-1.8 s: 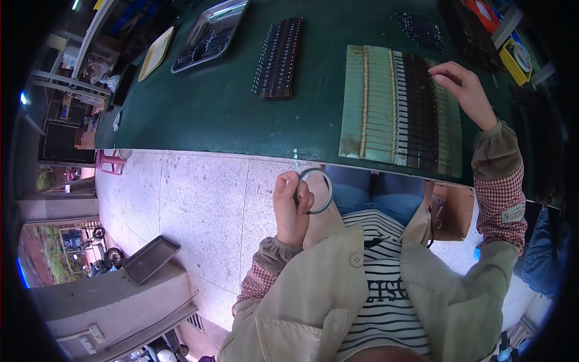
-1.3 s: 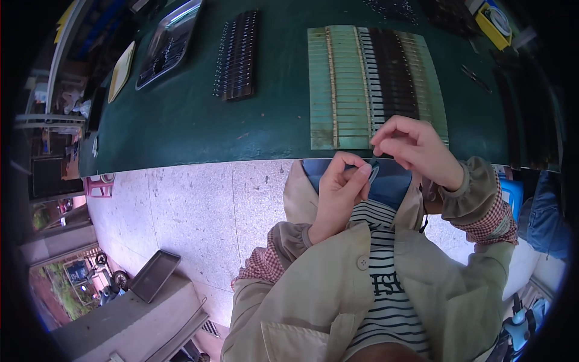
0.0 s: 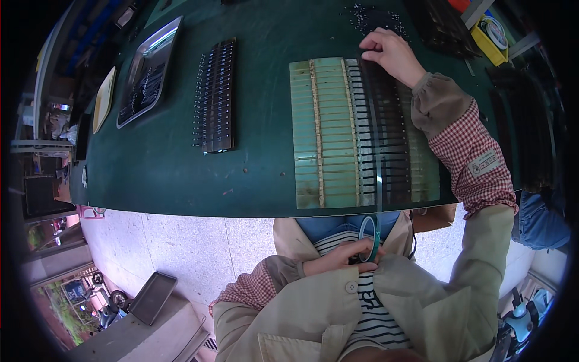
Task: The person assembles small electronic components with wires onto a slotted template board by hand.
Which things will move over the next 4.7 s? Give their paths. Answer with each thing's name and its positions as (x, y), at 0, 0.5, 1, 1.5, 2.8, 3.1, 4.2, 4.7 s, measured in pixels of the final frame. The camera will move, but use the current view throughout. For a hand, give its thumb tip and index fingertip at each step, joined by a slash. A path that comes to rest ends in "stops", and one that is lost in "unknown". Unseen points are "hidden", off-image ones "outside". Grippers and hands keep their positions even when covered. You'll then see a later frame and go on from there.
green tape roll: (370, 239) (372, 227) (378, 225) (385, 220) (391, 223) stops
left hand: (373, 270)/(383, 253) (376, 258)/(387, 243) (382, 255)/(391, 239) (390, 250)/(399, 234) (396, 253)/(405, 236) unknown
right hand: (370, 51)/(366, 45) (388, 71)/(367, 59) (390, 80)/(373, 68) (397, 93)/(375, 78) (404, 119)/(394, 103) (408, 122)/(393, 105) (411, 154)/(398, 134) (409, 166)/(396, 146)

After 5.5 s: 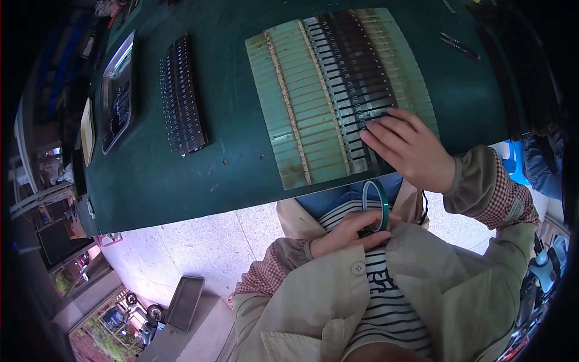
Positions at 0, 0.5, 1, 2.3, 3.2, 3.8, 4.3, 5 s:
green tape roll: (375, 205) (378, 203) (373, 207) (377, 244) (400, 251) (391, 241) (374, 210) (383, 212)
small black thread snips: (460, 46) (460, 46) (460, 46) (393, 180) (477, 101) stops
left hand: (384, 238)/(395, 218) (389, 233)/(397, 214) (381, 231)/(385, 222) (368, 223)/(373, 219) (399, 239)/(398, 234) (401, 273)/(407, 257) (384, 245)/(390, 231) (392, 248)/(401, 231)
right hand: (392, 155)/(368, 134) (401, 163)/(384, 143) (396, 187)/(373, 174) (401, 209)/(390, 199) (412, 232)/(410, 224) outside (322, 1)/outside (357, 11)/(326, 1)

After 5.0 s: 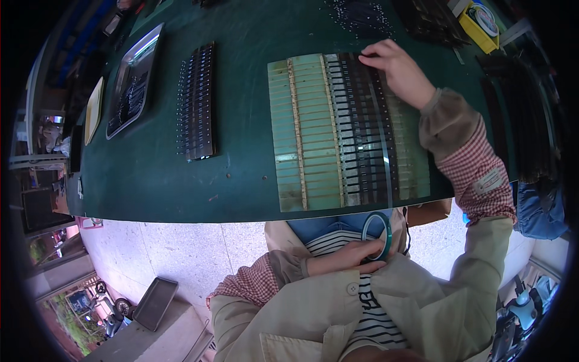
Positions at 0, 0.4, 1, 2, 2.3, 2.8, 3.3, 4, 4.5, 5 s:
green tape roll: (377, 236) (378, 238) (386, 236) (387, 232) (395, 232) (398, 227) (402, 227) (408, 223) stops
left hand: (382, 266)/(390, 253) (384, 268)/(390, 254) (392, 265)/(399, 252) (392, 264)/(399, 250) (400, 262)/(407, 248) (404, 258)/(410, 243) (407, 258)/(415, 243) (412, 252)/(421, 238) stops
right hand: (384, 68)/(361, 55) (387, 70)/(368, 55) (402, 83)/(380, 67) (409, 106)/(383, 90) (417, 110)/(391, 93) (421, 122)/(402, 104) (424, 133)/(408, 115) (432, 150)/(416, 131) (433, 165)/(421, 145) (434, 181)/(423, 161)

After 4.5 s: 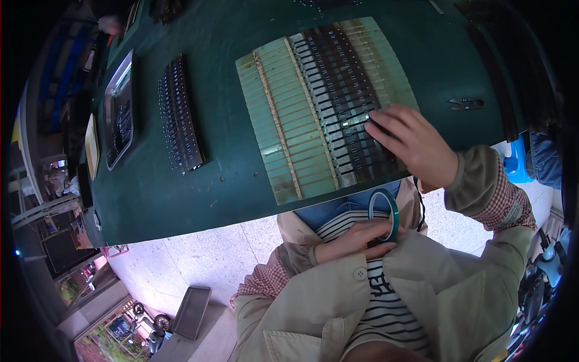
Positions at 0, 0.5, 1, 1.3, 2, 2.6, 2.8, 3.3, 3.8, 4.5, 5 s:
green tape roll: (384, 214) (383, 215) (383, 215) (381, 215) (376, 207) (382, 205) (387, 213) (369, 220) (287, 229) (278, 230) (278, 230)
small black thread snips: (466, 104) (466, 104) (466, 104) (466, 104) (466, 104) (449, 145) (402, 180) (418, 163) (453, 90) stops
left hand: (393, 248)/(404, 231) (396, 248)/(405, 232) (404, 244)/(412, 228) (405, 247)/(413, 230) (381, 236)/(385, 246) (372, 235)/(380, 228) (377, 228)/(386, 225) (357, 238)/(360, 237) (219, 280)/(227, 280) (299, 286)/(301, 275) (286, 279)/(288, 259)
right hand: (400, 142)/(375, 122) (406, 161)/(383, 140) (418, 169)/(394, 151) (420, 181)/(400, 162) (458, 159)/(451, 141) (445, 184)/(445, 169) (409, 215)/(404, 202) (413, 199)/(404, 191) (374, 208)/(359, 192) (243, 99)/(216, 91) (197, 75)/(206, 73)

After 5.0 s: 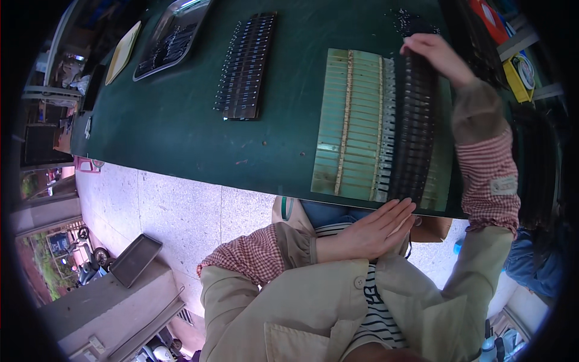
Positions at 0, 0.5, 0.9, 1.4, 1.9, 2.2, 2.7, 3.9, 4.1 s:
dark strip with a row of wired components: (414, 125) (392, 113) (258, 68) (242, 60) (252, 53) stops
plain dark strip with a tape line: hidden hidden hidden hidden hidden hidden (532, 137) (430, 121) (418, 123)
left hand: (388, 236)/(409, 213) (218, 276)/(235, 271) (126, 123)/(135, 133) (155, 65)/(165, 71) (290, 22)/(306, 35) (476, 69)/(474, 77) (517, 107)/(514, 111) (495, 133)/(493, 128) (469, 101)/(470, 90)
right hand: (406, 44)/(400, 45) outside (173, 0)/(174, 1) outside outside unknown

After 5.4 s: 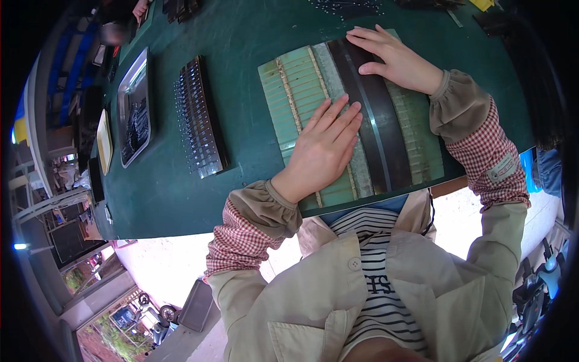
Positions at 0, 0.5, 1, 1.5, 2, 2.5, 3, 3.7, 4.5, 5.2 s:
bunch of black wired components: (353, 9) (353, 9) (353, 9) (347, 12) (344, 14) (345, 17) (349, 15) (356, 6) (358, 6) (426, 24)
left hand: (351, 140)/(361, 118) (317, 164)/(327, 130) (276, 143)/(271, 98) (270, 128)/(266, 91) (266, 136)/(261, 102) (262, 140)/(256, 106) (262, 148)/(256, 115) (278, 151)/(273, 116) (285, 151)/(281, 115) (313, 148)/(314, 110)
right hand: (364, 69)/(348, 38) (472, 116)/(467, 81) (304, 10)/outside (300, 12)/outside (300, 19)/(294, 5) (299, 25)/(292, 12) (295, 13)/(290, 6) outside outside outside/(397, 0)

